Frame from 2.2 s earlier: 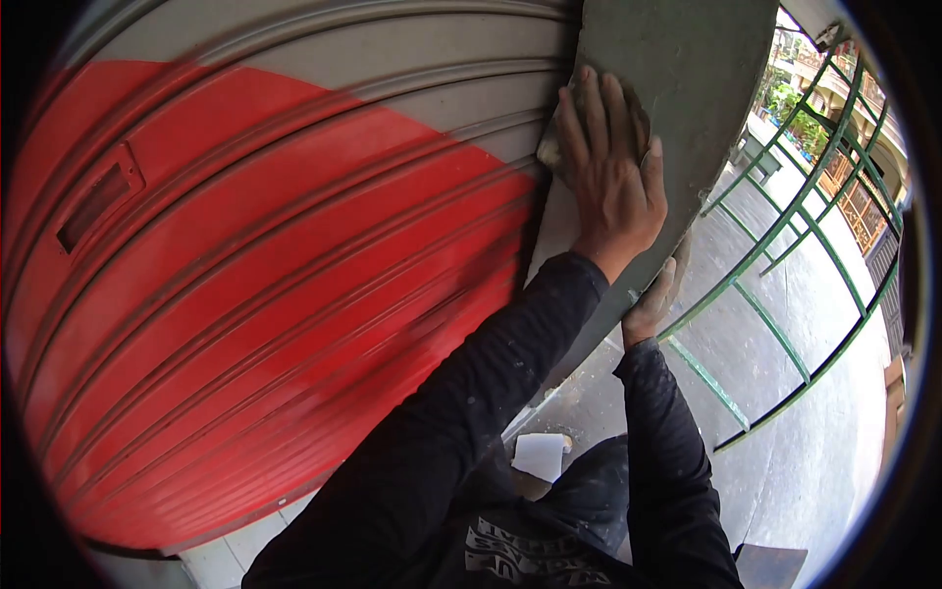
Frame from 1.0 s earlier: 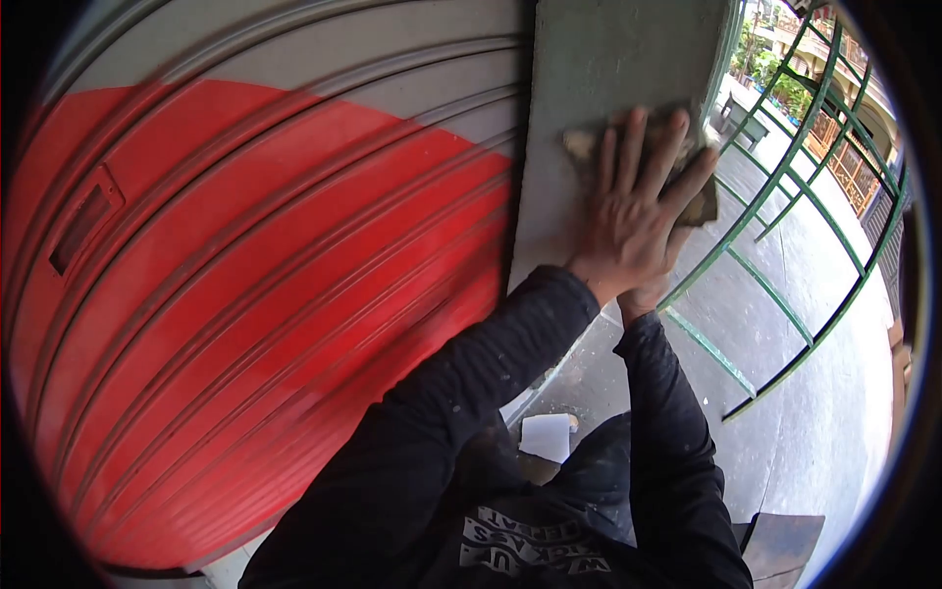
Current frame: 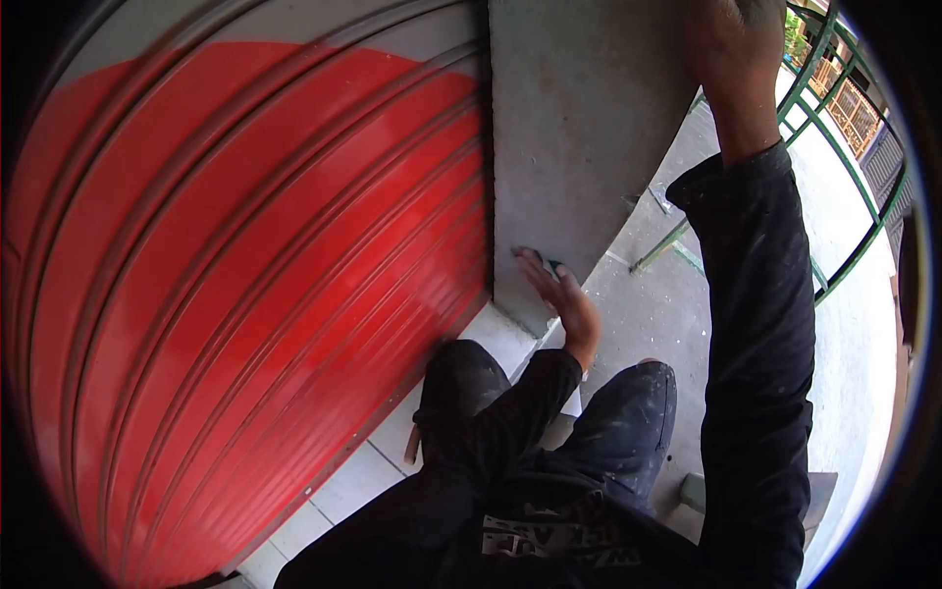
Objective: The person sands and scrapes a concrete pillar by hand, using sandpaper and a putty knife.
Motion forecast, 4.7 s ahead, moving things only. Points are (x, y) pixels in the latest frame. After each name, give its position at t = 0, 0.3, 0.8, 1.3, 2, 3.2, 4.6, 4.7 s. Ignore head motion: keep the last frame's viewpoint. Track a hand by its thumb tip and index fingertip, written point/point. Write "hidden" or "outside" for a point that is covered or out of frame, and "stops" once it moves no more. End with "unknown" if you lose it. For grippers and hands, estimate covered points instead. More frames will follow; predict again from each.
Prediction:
dark gray sandpaper sheet: (543, 267) (539, 289) (535, 311) (535, 322) (535, 321) (522, 307) (512, 262) (506, 274)
left hand: (558, 272)/(524, 255) (548, 288)/(519, 274) (518, 301)/(534, 296) (519, 306)/(534, 303) (519, 304)/(534, 300) (501, 285)/(518, 276) (526, 264)/(490, 250) (510, 273)/(488, 264)

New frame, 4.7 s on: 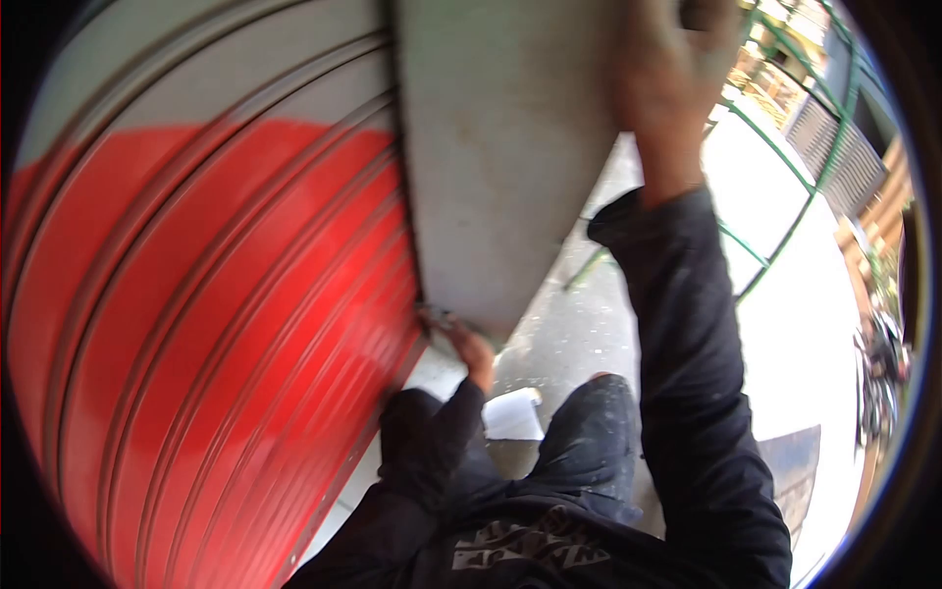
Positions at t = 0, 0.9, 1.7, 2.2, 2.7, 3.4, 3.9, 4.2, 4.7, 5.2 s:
dark gray sandpaper sheet: (442, 318) (450, 276) (447, 210) (472, 306) (466, 316) (474, 354) (488, 330) (507, 286) (497, 302) outside
left hand: (446, 317)/(422, 311) (465, 277)/(419, 247) (478, 213)/(407, 178) (501, 318)/(455, 288) (487, 323)/(446, 300) (457, 344)/(460, 341) (522, 343)/(482, 318) (555, 310)/(533, 264) (526, 332)/(541, 298) unknown
right hand: outside outside outside outside outside outside outside outside (740, 15)/outside (794, 92)/(709, 32)

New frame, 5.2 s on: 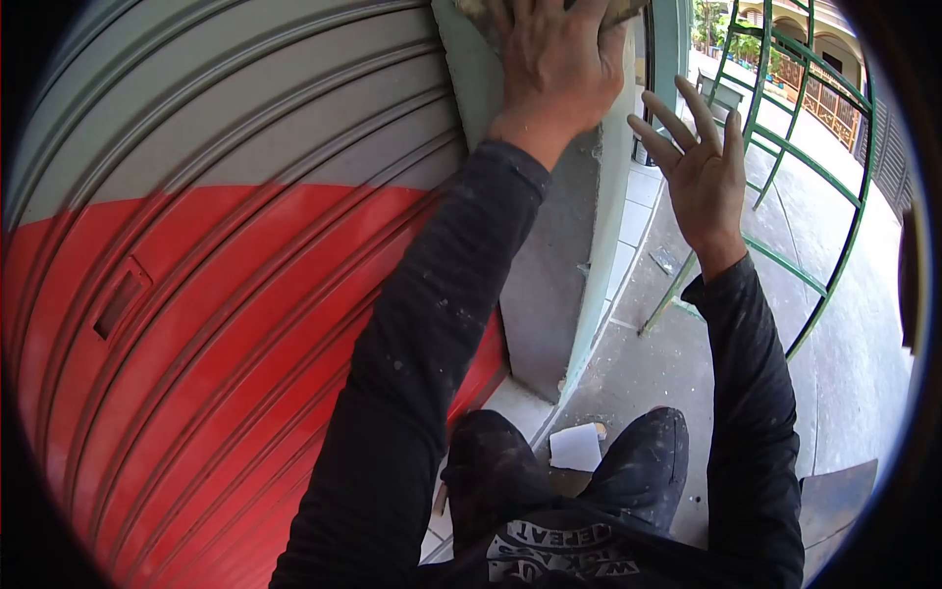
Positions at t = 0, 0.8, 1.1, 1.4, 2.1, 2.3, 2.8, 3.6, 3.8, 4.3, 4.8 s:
dark gray sandpaper sheet: (552, 9) (554, 431) (585, 431) (593, 434) (563, 386) (550, 391) (484, 350) (488, 137) (484, 111) (532, 318) (547, 203)
left hand: (614, 20)/outside (543, 394)/(544, 379) (539, 263)/(496, 216) (552, 237)/(500, 197) (525, 381)/(539, 378) (527, 388)/(532, 383) (481, 345)/(468, 330) (529, 152)/(477, 119) (522, 126)/(472, 88) (560, 326)/(526, 298) (593, 234)/(558, 181)
right hand: (738, 111)/(673, 85) (570, 435)/(565, 422) (594, 435)/(590, 419) (601, 435)/(595, 422) (577, 392)/(568, 375) (568, 400)/(559, 383) (583, 429)/(579, 416) (590, 454)/(579, 449) stops

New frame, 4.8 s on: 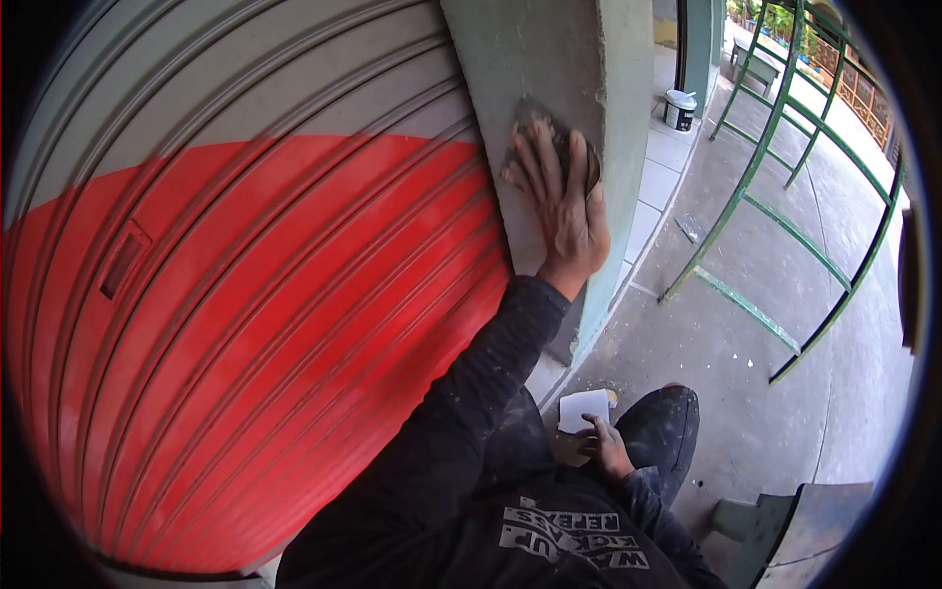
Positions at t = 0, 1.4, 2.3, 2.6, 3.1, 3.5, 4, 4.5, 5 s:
dark gray sandpaper sheet: (551, 152) (588, 325) (597, 321) (595, 326) (598, 320) (589, 332) (600, 313) (588, 320) (597, 311)
left hand: (600, 188)/(564, 129) outside outside outside outside outside outside outside outside
right hand: (599, 419)/(582, 418) (592, 327)/(589, 323) (610, 301)/(595, 302) (607, 305)/(596, 305) (613, 299)/(600, 301) (613, 300)/(596, 304) (610, 299)/(595, 299) (594, 316)/(598, 309) (604, 297)/(614, 282)

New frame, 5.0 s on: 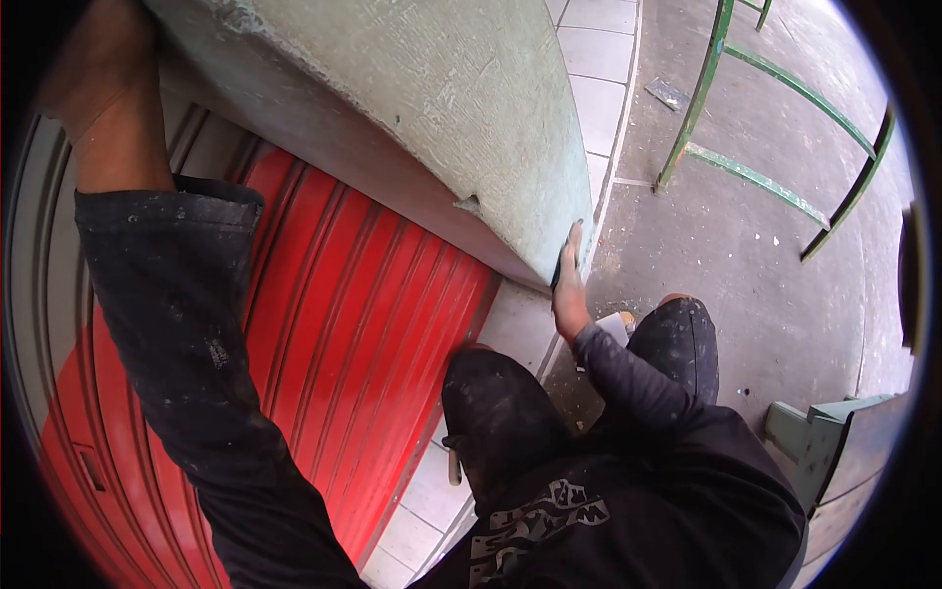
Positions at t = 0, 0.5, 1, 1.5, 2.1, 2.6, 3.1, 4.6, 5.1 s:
dark gray sandpaper sheet: (565, 256) (555, 193) (546, 193) (566, 161) (581, 135) (589, 193) (550, 205) (571, 109) (512, 110)
right hand: (568, 239)/(579, 210) (542, 223)/(562, 169) (535, 240)/(554, 177) unknown

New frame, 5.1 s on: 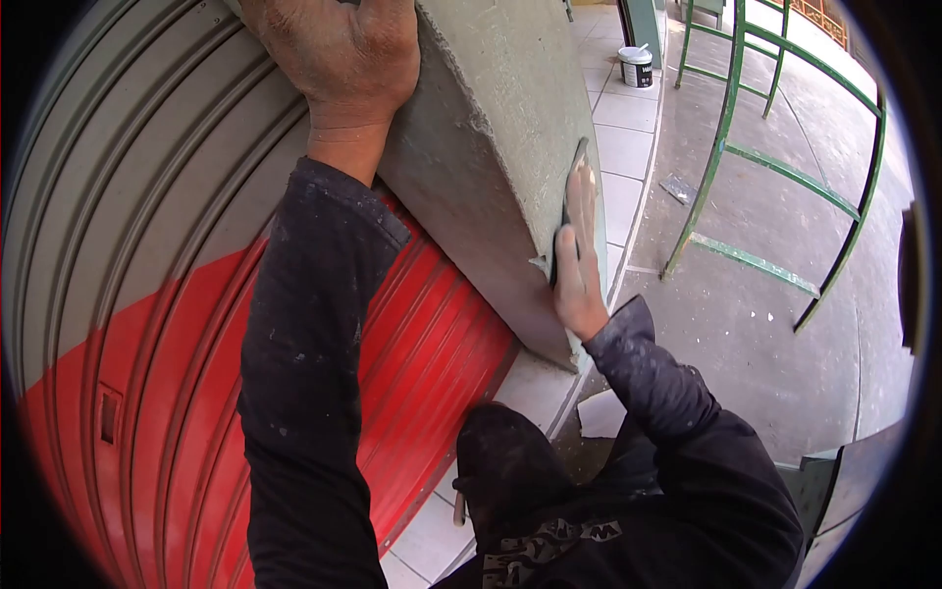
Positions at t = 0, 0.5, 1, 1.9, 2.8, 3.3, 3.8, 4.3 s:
dark gray sandpaper sheet: (571, 202) (570, 263) (582, 218) (569, 39) (535, 146) (522, 175) (534, 186) (529, 480)
wooden-handled putty knife: (459, 505) (459, 505) (459, 505) (459, 505) (459, 505) (464, 490) (437, 542) (472, 474)
left hand: outside outside outside outside (408, 269)/(372, 202) (473, 477)/(476, 474) (433, 544)/(440, 556) (495, 482)/(508, 465)
right hand: (566, 241)/(576, 186) (563, 281)/(576, 225) (570, 226)/(577, 175) (556, 81)/(562, 32) (487, 198)/(534, 111) (489, 195)/(530, 116) (517, 220)/(538, 148) (527, 471)/(531, 435)

